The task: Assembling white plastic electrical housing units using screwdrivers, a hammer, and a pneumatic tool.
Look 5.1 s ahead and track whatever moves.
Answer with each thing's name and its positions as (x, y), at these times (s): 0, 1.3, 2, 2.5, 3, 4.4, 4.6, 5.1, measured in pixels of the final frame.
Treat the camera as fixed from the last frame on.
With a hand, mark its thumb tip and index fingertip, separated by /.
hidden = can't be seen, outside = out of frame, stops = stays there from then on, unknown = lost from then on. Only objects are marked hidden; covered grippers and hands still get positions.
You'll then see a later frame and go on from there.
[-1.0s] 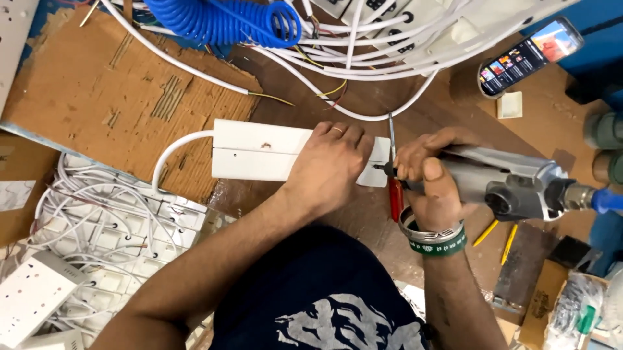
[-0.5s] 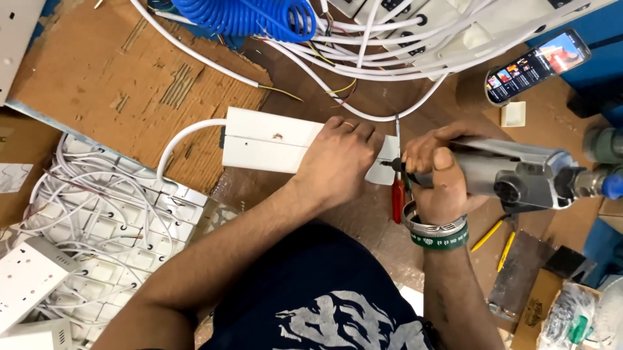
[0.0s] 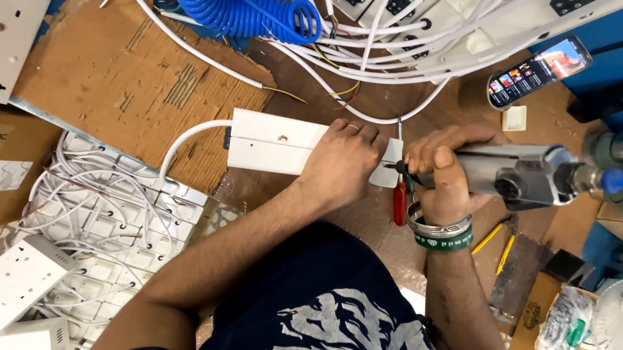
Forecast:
silver pneumatic screwdriver with blue coiled hose: (501, 173) (578, 241) (468, 265) (469, 250) (466, 237) (533, 231) (498, 223) (482, 211)
left hand: (369, 173)/(372, 144) (368, 184)/(368, 142) (399, 197)/(402, 149) (392, 233)/(414, 233) (397, 215)/(401, 202) (391, 228)/(396, 217) (410, 222)/(421, 211) (381, 201)/(386, 191)
right hand: (440, 149)/(456, 140) (600, 250)/(596, 203) (453, 244)/(464, 237) (455, 227)/(458, 234) (444, 215)/(440, 235) (488, 212)/(489, 194) (448, 206)/(452, 188) (444, 201)/(459, 212)

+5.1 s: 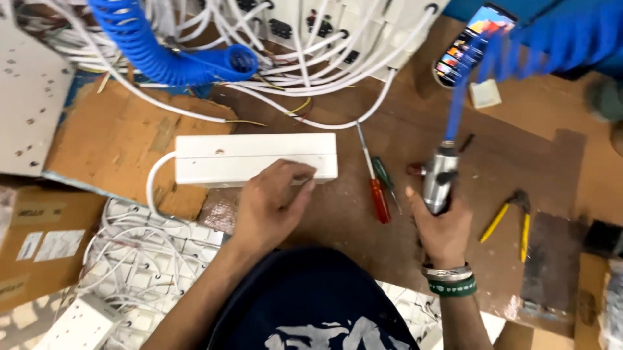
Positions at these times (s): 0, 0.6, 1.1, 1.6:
silver pneumatic screwdriver with blue coiled hose: (440, 182) (476, 222) (468, 230) (468, 230)
left hand: (315, 185)/(315, 175) (327, 196)/(326, 188) (304, 151)/(302, 151) (320, 219)/(321, 216)
right hand: (405, 185)/(426, 191) (438, 212)/(459, 207) (361, 199)/(376, 178) (362, 203)/(377, 185)

